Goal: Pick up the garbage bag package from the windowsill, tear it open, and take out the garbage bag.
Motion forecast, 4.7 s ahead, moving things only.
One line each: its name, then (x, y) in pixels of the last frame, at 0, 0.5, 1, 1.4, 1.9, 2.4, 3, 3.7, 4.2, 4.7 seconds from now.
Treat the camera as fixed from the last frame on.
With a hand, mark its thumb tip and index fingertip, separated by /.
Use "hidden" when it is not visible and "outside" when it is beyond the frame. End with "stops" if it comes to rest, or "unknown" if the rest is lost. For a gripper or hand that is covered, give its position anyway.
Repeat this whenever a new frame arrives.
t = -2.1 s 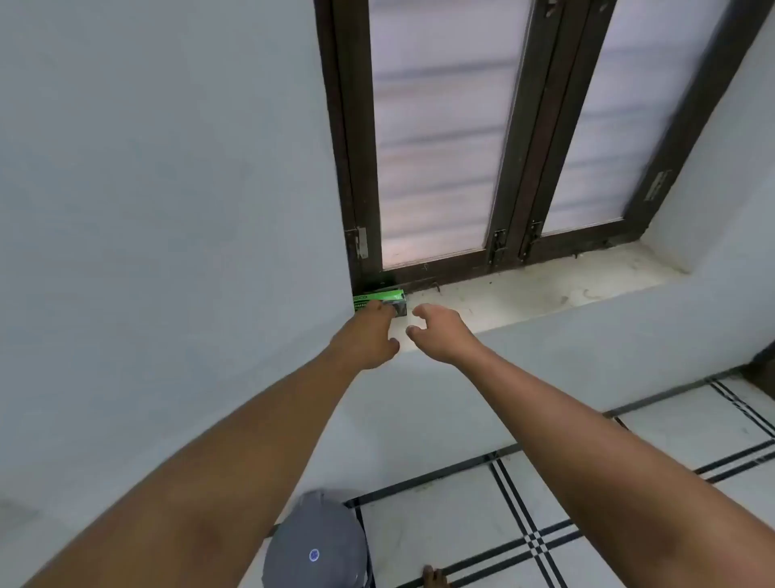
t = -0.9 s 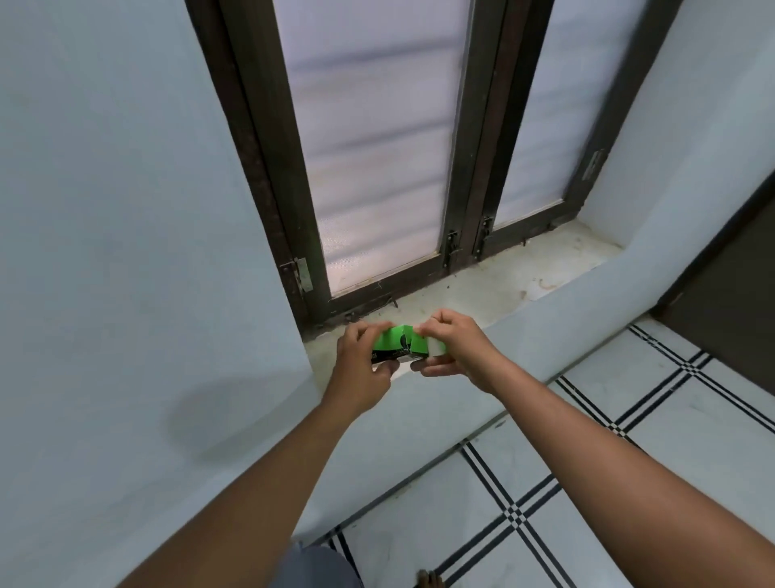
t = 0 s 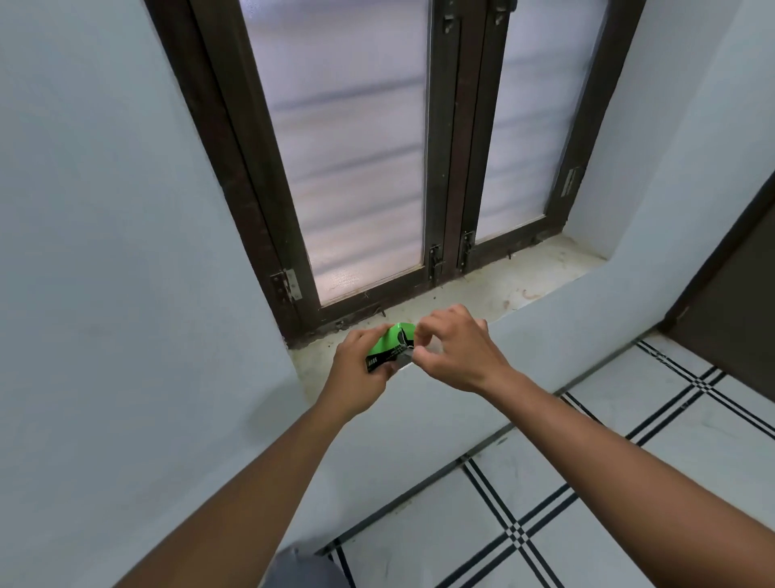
green and black garbage bag box: (389, 347) (401, 337) (406, 316) (395, 307) (346, 342) stops
roll of black garbage bags: hidden hidden (433, 330) (427, 332) (396, 326) (352, 353) (358, 355) (351, 369) (342, 378) (351, 380)
black garbage bag: hidden hidden hidden hidden hidden (395, 344) (390, 349) (398, 367) stops
left hand: (398, 361)/(390, 325) (400, 358)/(394, 320) (402, 331)/(412, 296) (381, 319)/(391, 287) (384, 310)/(387, 324) (377, 339)/(369, 339) (353, 351)/(366, 355) (365, 362)/(365, 358) stops
right hand: (419, 347)/(423, 349) (412, 330)/(419, 315) (430, 317)/(424, 319) (421, 323)/(417, 325) (409, 329)/(401, 331) (404, 328)/(401, 338) (407, 350)/(401, 331) (392, 351)/(404, 360) (382, 345)/(397, 349) (403, 357)/(386, 351)

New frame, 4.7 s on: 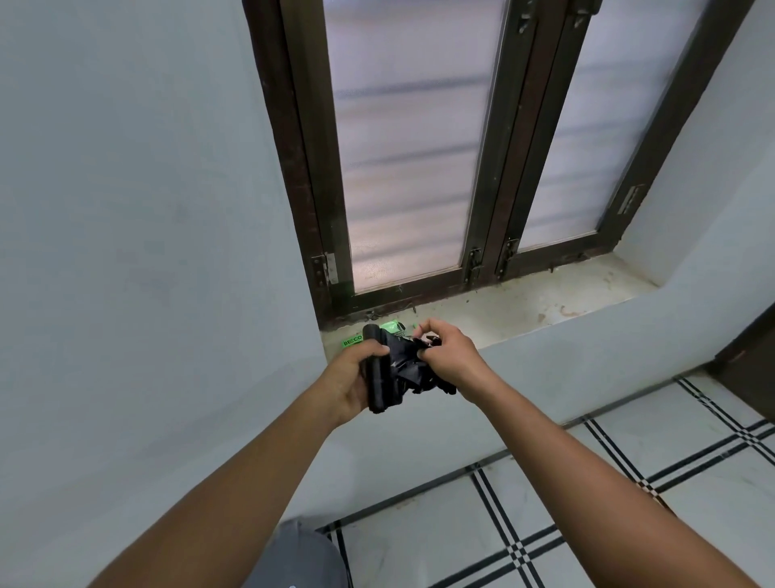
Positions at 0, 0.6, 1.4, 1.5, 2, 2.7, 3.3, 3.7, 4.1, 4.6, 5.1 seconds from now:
roll of black garbage bags: (375, 369) (369, 370) (363, 373) (366, 374) (361, 376) (363, 377) (355, 364) (348, 334) (345, 351) (365, 354) (392, 333)
black garbage bag: (420, 366) (419, 381) (404, 381) (403, 384) (389, 384) (395, 384) (408, 400) (379, 375) (414, 365) (434, 338) (464, 277)
left hand: (390, 355)/(392, 353) (379, 349)/(391, 354) (383, 358)/(384, 356) (386, 359)/(386, 357) (383, 361)/(384, 358) (383, 359)/(388, 354) (376, 337)/(376, 339) (359, 331)/(364, 341) (336, 334)/(339, 338) (377, 331)/(363, 334) (382, 324)/(376, 326)
right hand: (430, 354)/(414, 345) (403, 360)/(414, 355) (391, 360)/(408, 345) (393, 359)/(402, 353) (391, 355)/(395, 356) (395, 346)/(399, 352) (389, 379)/(393, 376) (398, 347)/(391, 353) (451, 347)/(436, 354) (434, 369)/(435, 345) (453, 331)/(448, 318)

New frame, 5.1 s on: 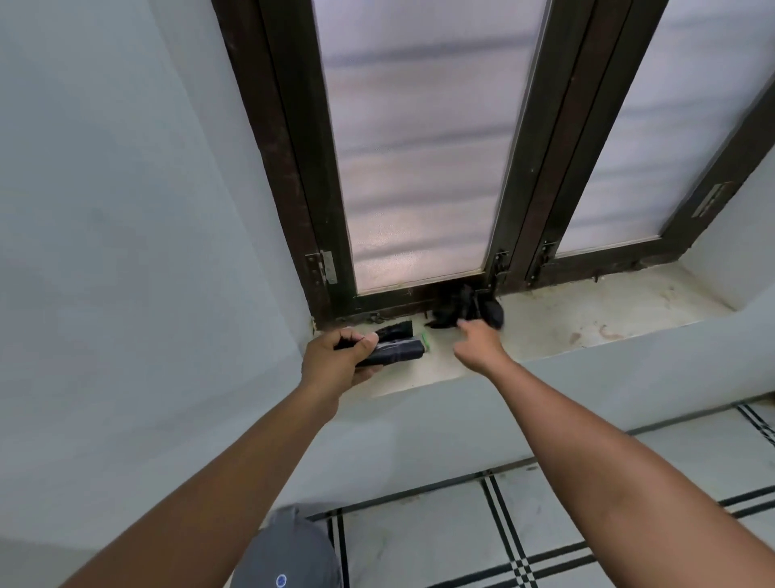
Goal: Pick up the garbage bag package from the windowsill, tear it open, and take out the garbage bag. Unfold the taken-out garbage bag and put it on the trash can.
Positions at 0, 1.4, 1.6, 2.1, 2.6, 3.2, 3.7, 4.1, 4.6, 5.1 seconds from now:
green and black garbage bag box: hidden (394, 344) (397, 344) (369, 356) (362, 342) (348, 359) (362, 351) stops
roll of black garbage bags: (385, 352) (454, 336) (453, 332) (424, 304) (402, 305) (402, 320) (402, 312) (380, 340) (375, 339) hidden
black garbage bag: (466, 308) (406, 327) stops
left hand: (375, 341)/(369, 342) (385, 357)/(404, 330) (386, 354)/(403, 329) (387, 343)/(378, 314) (366, 356)/(375, 335) (366, 329)/(372, 328) (389, 346)/(380, 314) (386, 349)/(378, 317) (375, 344)/(371, 318) (371, 337)/(372, 337)
right hand: (464, 347)/(462, 329) (463, 340)/(462, 329) (464, 334)/(463, 324) (430, 307)/(431, 296) (408, 312)/(405, 297) (380, 343)/(401, 315) (401, 321)/(400, 308) (401, 338)/(385, 332) (401, 337)/(400, 322) (392, 326)/(382, 329)

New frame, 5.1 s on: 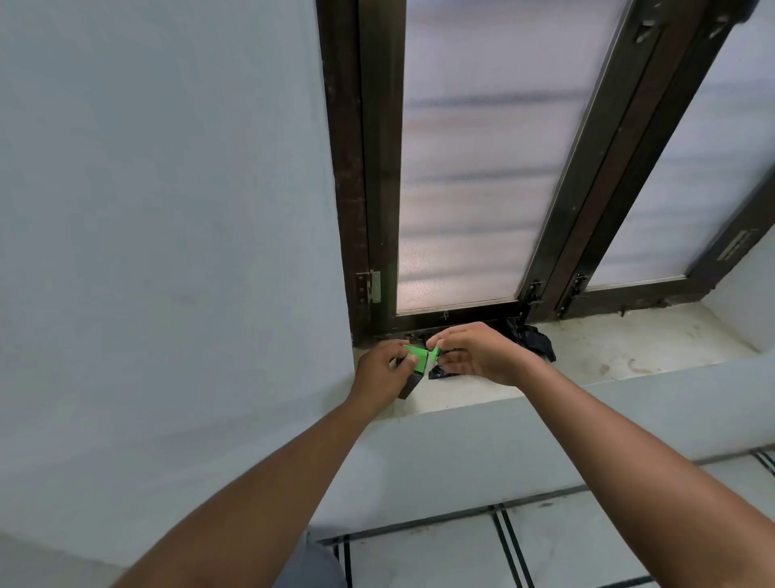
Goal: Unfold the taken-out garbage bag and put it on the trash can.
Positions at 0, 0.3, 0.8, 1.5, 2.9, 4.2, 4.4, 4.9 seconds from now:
green and black garbage bag box: (414, 367) (417, 364) (412, 361) (413, 362) (392, 357) stops
black garbage bag: (513, 338) (513, 338) (513, 338) (513, 338) (527, 347) hidden hidden hidden
left hand: (414, 356)/(415, 356) (424, 381)/(415, 345) (430, 371)/(412, 338) (402, 377)/(406, 341) (447, 362)/(448, 357) outside outside outside
right hand: (438, 346)/(427, 348) (425, 342)/(423, 341) (418, 351)/(421, 356) (418, 365)/(420, 364) (461, 342)/(443, 357) outside outside outside

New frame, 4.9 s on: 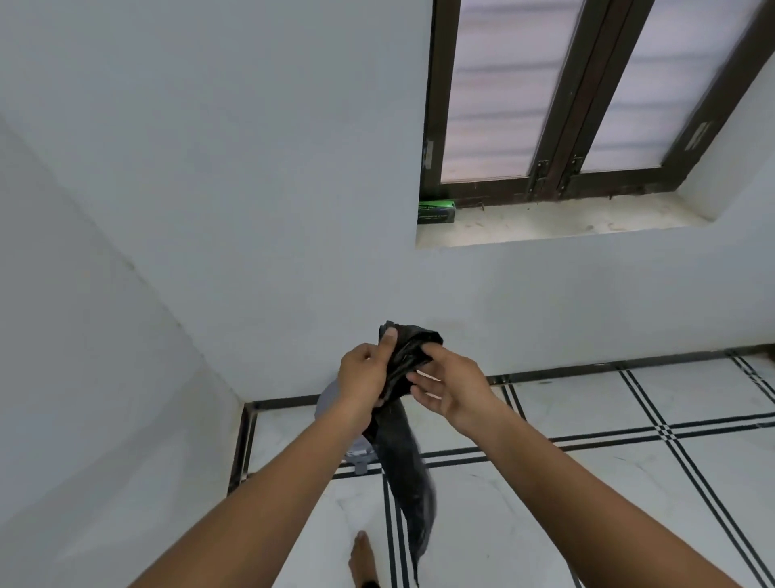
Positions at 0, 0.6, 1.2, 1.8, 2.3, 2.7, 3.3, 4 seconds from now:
black garbage bag: (400, 418) (374, 496) (306, 401) (311, 391) (317, 404) (329, 391) (323, 336) (332, 440)
left hand: (393, 325)/(389, 363) (325, 391)/(328, 400) (249, 368)/(273, 370) (250, 365)/(261, 378) (239, 387)/(258, 369) (252, 409)/(251, 374) (261, 402)/(254, 372) (244, 493)/(245, 477)
right hand: (420, 347)/(412, 354) (350, 403)/(347, 401) (342, 391)/(334, 382) (329, 362)/(320, 377) (403, 397)/(369, 394) (375, 407)/(390, 371) (371, 383)/(373, 348) (415, 463)/(416, 454)

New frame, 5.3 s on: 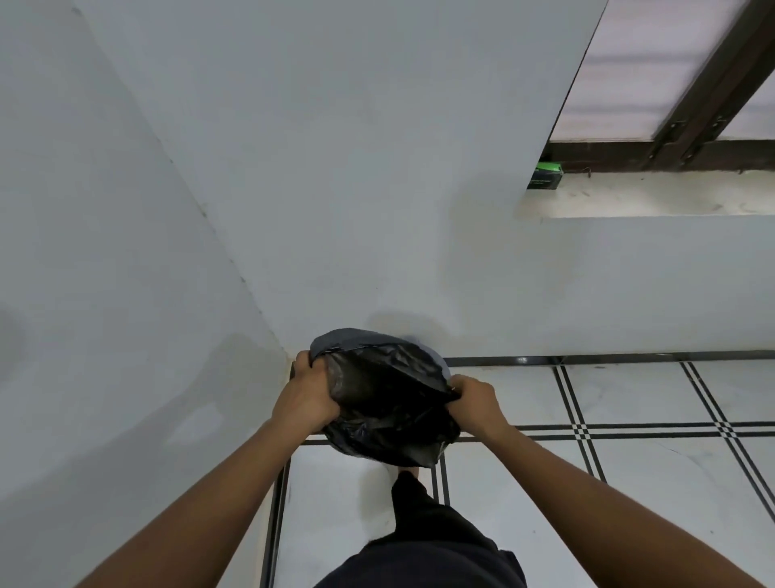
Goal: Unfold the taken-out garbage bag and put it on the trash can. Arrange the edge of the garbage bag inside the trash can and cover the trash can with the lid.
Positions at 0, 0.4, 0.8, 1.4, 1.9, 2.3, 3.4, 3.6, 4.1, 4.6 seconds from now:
black garbage bag: (385, 398) (385, 374) (396, 368) (402, 369) (395, 382) (405, 372) (414, 372) (412, 374) (411, 381) (412, 381)
left hand: (334, 404)/(323, 369) (344, 394)/(337, 358) (355, 387)/(347, 363) (376, 386)/(368, 368) (379, 378)/(376, 369) (378, 362)/(387, 345) (374, 375)/(375, 378) (383, 388)/(379, 374) (386, 412)/(377, 398) (379, 410)/(382, 405)
right hand: (456, 408)/(449, 403) (448, 381)/(428, 379) (438, 364)/(445, 359) (426, 368)/(432, 368) (404, 383)/(405, 381) (429, 363)/(424, 355) (456, 383)/(458, 381) (455, 387)/(451, 383) (447, 409)/(446, 403) (446, 406)/(444, 404)

